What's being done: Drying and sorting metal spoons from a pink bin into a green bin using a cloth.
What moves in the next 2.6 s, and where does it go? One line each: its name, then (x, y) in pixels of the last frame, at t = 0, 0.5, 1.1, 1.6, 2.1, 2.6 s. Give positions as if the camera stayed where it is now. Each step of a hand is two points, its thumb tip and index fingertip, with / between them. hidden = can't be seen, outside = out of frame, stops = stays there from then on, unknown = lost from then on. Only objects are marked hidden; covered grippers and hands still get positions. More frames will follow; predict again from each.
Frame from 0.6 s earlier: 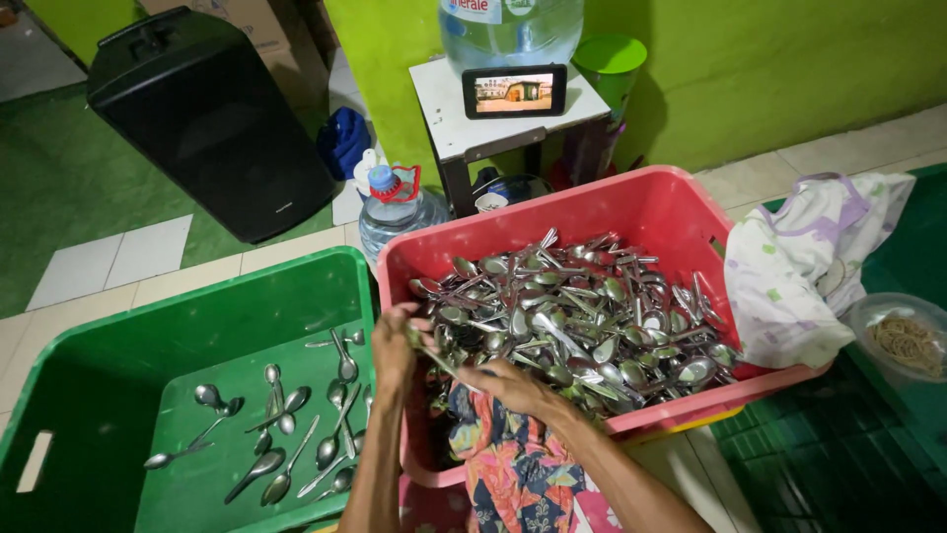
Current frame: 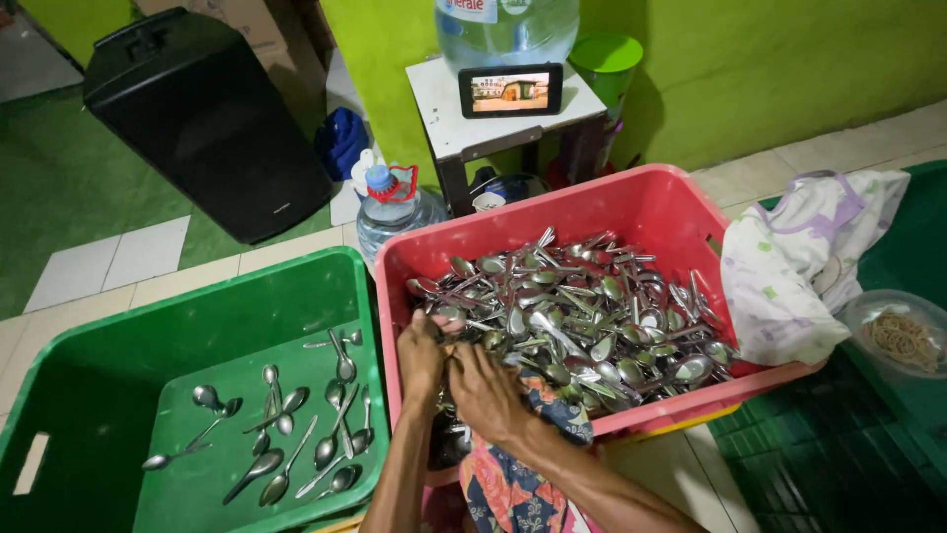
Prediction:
floral cloth: (518, 466) (520, 409) (542, 406) (547, 426) (549, 398) (612, 357)
metal spoon: (349, 395) (296, 422) (288, 438) (273, 466) stops
left hand: (417, 315)/(447, 322) (280, 338)/(275, 340) (305, 408)/(293, 410) (533, 381)/(522, 364) (502, 345)/(488, 332) (584, 443)/(575, 405)
right hand: (464, 372)/(456, 358) (518, 309)/(513, 321) (581, 301)/(558, 281) (579, 358)/(552, 324) (578, 318)/(579, 293) (635, 294)/(634, 283)

